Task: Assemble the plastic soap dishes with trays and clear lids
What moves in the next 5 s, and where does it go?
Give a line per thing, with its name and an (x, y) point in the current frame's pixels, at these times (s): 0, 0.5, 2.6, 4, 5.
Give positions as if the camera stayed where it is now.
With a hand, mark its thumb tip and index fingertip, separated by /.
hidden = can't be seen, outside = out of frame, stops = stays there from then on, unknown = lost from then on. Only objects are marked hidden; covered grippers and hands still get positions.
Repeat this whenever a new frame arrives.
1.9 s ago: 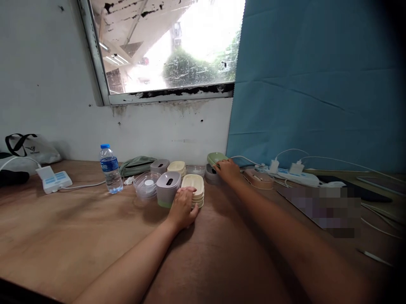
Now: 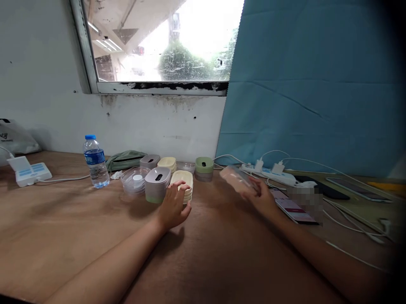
pink slotted soap tray: (239, 181) (221, 231) (219, 233) (221, 229) (228, 207)
clear lid with sticker: (239, 177) (221, 222) hidden (187, 163) (187, 163)
left hand: (189, 202)/(191, 189) (201, 244)/(207, 211) (205, 244)/(209, 218) (211, 255)/(206, 207) (205, 249)/(202, 206)
right hand: (242, 191)/(249, 180) (236, 257)/(232, 224) unknown

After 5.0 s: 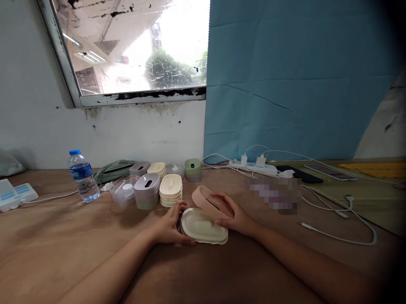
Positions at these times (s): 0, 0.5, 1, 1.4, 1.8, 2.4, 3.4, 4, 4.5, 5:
pink slotted soap tray: (211, 203) (221, 196) (219, 199) (219, 199) (219, 199) (219, 199) (223, 196) (224, 194) (205, 157) (193, 161)
cream soap dish base: (204, 226) (200, 226) (201, 225) (200, 226) (201, 226) (200, 226) (176, 183) (170, 183) stops
left hand: (193, 246)/(188, 206) (186, 246)/(190, 220) (185, 241)/(190, 232) (185, 241)/(190, 231) (186, 241)/(190, 231) (176, 230)/(187, 233) (177, 202)/(183, 194) (172, 197)/(177, 188) (175, 199)/(177, 187) (176, 201)/(178, 189)
right hand: (216, 222)/(213, 196) (220, 205)/(223, 198) (201, 175)/(196, 167) (194, 168)/(194, 165) (196, 168)/(195, 166) (215, 186)/(213, 185) (237, 211)/(226, 199) (236, 210)/(228, 199) (203, 169)/(206, 162) (187, 166)/(193, 161)

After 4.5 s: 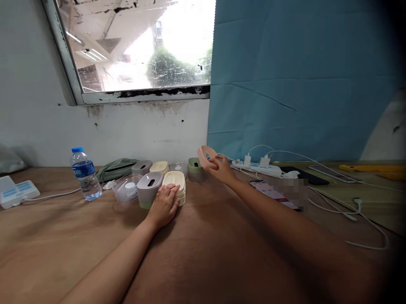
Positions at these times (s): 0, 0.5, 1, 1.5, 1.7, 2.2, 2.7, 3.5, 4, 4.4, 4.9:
pink slotted soap tray: (209, 157) (197, 161) stops
left hand: (179, 199)/(181, 187) (180, 201)/(181, 188) (180, 201)/(180, 188) (180, 203)/(182, 193) (189, 219)/(185, 220) (184, 224)/(178, 230) (183, 226)/(175, 230) (181, 220)/(170, 224) stops
right hand: (207, 169)/(209, 162) (191, 165)/(196, 161) (192, 166)/(194, 161) (195, 165)/(196, 159) (208, 192)/(211, 193) (229, 205)/(234, 208) (231, 206)/(238, 207) (230, 207)/(238, 208) (228, 214)/(238, 215) stops

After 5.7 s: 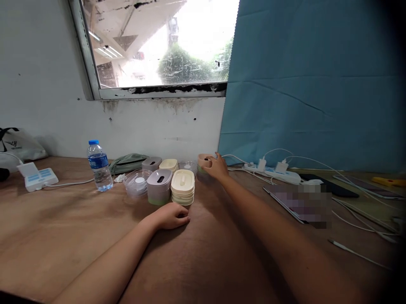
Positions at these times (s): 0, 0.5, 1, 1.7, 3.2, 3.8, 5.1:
pink slotted soap tray: (206, 160) (209, 150) (227, 197) (248, 190) (226, 230) stops
cream soap dish base: (183, 180) (183, 180) (183, 180) (209, 190) (225, 239) stops
left hand: (190, 219)/(180, 223) (190, 221)/(182, 225) (187, 200)/(191, 190) (193, 210)/(199, 214) (203, 244)/(211, 225) (204, 243)/(212, 230) (193, 156)/(192, 152)
right hand: (203, 167)/(207, 158) (206, 159)/(209, 154) (242, 213)/(237, 203) (259, 206)/(257, 199) (253, 264)/(238, 234) (255, 265)/(243, 240) (259, 273)/(244, 240)

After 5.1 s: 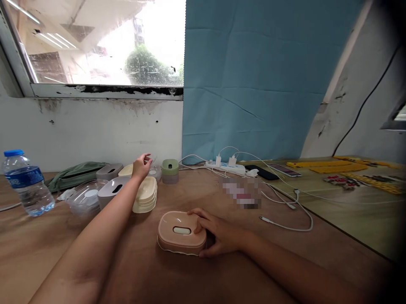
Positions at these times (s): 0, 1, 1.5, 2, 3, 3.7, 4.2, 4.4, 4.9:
clear lid with sticker: (153, 167) (173, 191) (165, 204) (179, 219) (178, 224) stops
left hand: (153, 160)/(152, 155) (158, 213)/(159, 211) (159, 214)/(158, 208) (153, 207)/(157, 205) (164, 223)/(165, 213) (165, 222)/(166, 212) stops
right hand: (206, 263)/(195, 235) (179, 216)/(184, 195) (177, 227)/(184, 188) (198, 239)/(193, 207) (197, 249)/(189, 216) (200, 256)/(189, 216) (200, 257)/(188, 218) (199, 251)/(190, 215) (202, 257)/(190, 217)

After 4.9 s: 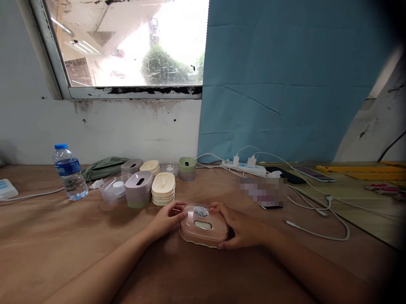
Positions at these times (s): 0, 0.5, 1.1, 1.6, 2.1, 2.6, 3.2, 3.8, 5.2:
green slotted soap tray: (187, 163) (187, 163) (187, 163) (187, 163) (187, 163) (187, 163) (187, 163) (187, 163) (227, 172)
pink slotted soap tray: (203, 226) (203, 226) (205, 225) (205, 225) (213, 201) (217, 176) (216, 172) stops
cream soap dish base: (203, 231) (202, 230) (205, 229) (205, 229) (212, 205) hidden hidden hidden hidden
clear lid with sticker: (203, 216) (202, 216) (203, 216) (205, 216) (212, 194) (217, 172) (216, 169) stops
cream soap dish base: (163, 183) (163, 183) (163, 183) (163, 183) (163, 183) (163, 183) (163, 183) (163, 183) (174, 182)
left hand: (188, 213)/(189, 206) (187, 213)/(187, 206) (189, 218)/(190, 205) (190, 224)/(194, 208) (182, 210)/(185, 201) (179, 211)/(183, 204) (178, 212)/(183, 207) (178, 211)/(183, 208) (170, 201)/(175, 204)
right hand: (224, 251)/(211, 212) (224, 250)/(209, 211) (224, 246)/(213, 210) (225, 248)/(214, 212) (221, 215)/(222, 195) (215, 181)/(221, 171) (217, 178)/(219, 168) (195, 178)/(195, 164) (232, 191)/(238, 189)

